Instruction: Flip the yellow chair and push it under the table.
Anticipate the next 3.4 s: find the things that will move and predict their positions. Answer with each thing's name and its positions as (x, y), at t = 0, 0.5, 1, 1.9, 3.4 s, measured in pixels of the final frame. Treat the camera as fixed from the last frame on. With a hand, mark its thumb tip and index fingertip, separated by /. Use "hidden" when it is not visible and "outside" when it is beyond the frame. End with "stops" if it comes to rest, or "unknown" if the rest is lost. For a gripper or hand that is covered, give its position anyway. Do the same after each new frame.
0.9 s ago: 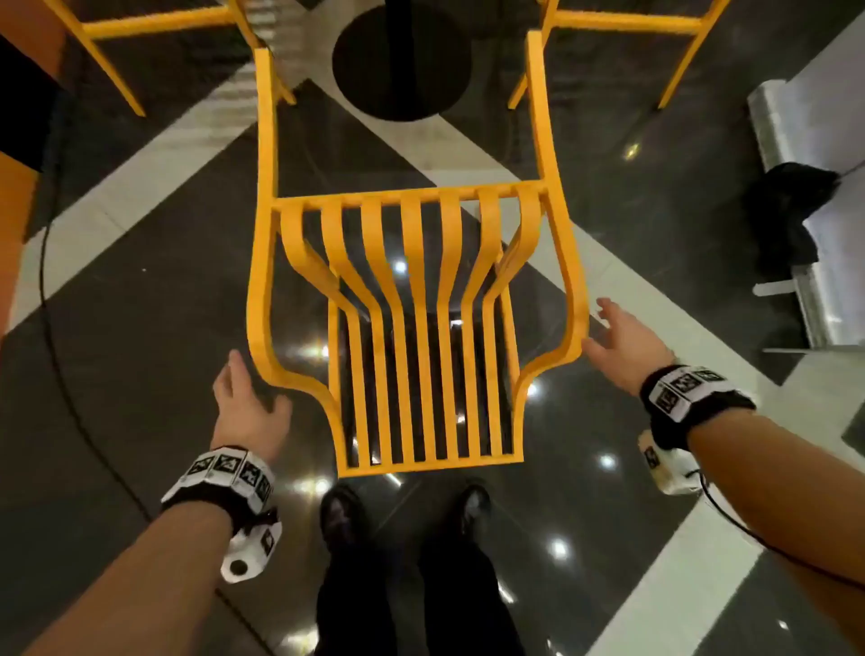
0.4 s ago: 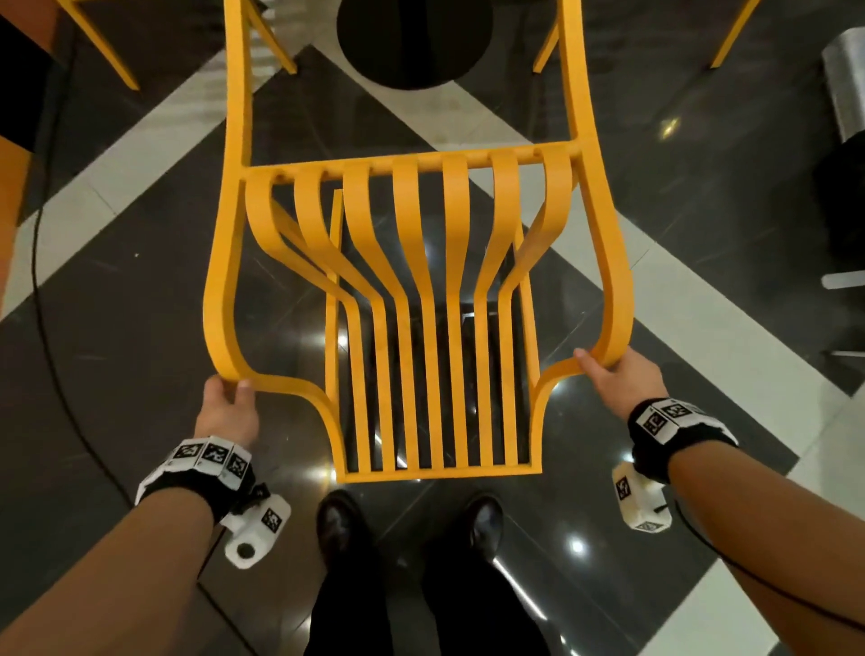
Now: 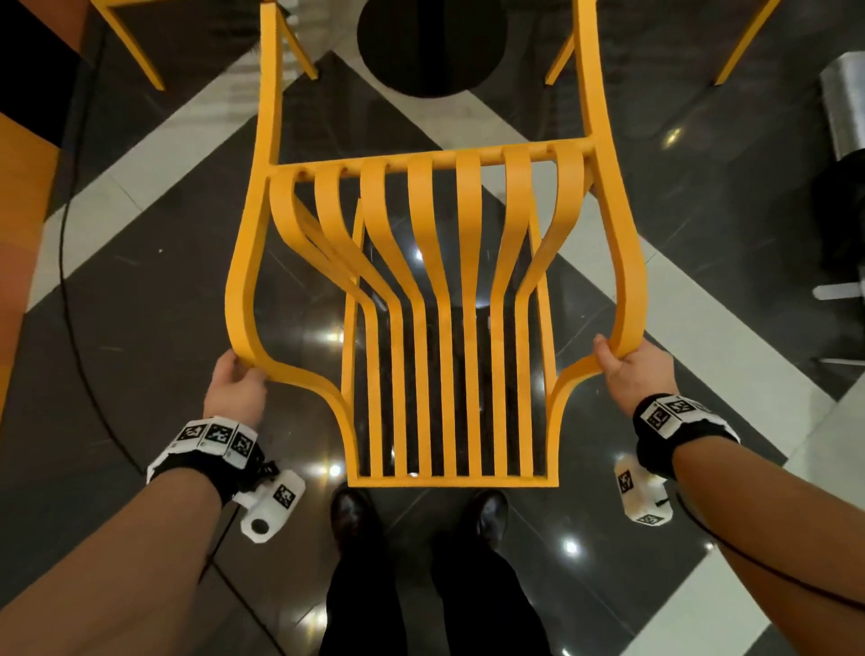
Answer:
yellow slatted armchair: (443, 308) (443, 322) (464, 323) (492, 288) (470, 123)
left hand: (259, 370)/(253, 348) (213, 240)/(173, 206) (324, 459)/(308, 423) (352, 466)/(334, 470) (311, 29)/(307, 59)
right hand: (599, 335)/(608, 361) (689, 264)/(685, 323) (798, 163)/(802, 204) (688, 336)/(700, 355) (741, 30)/(734, 30)

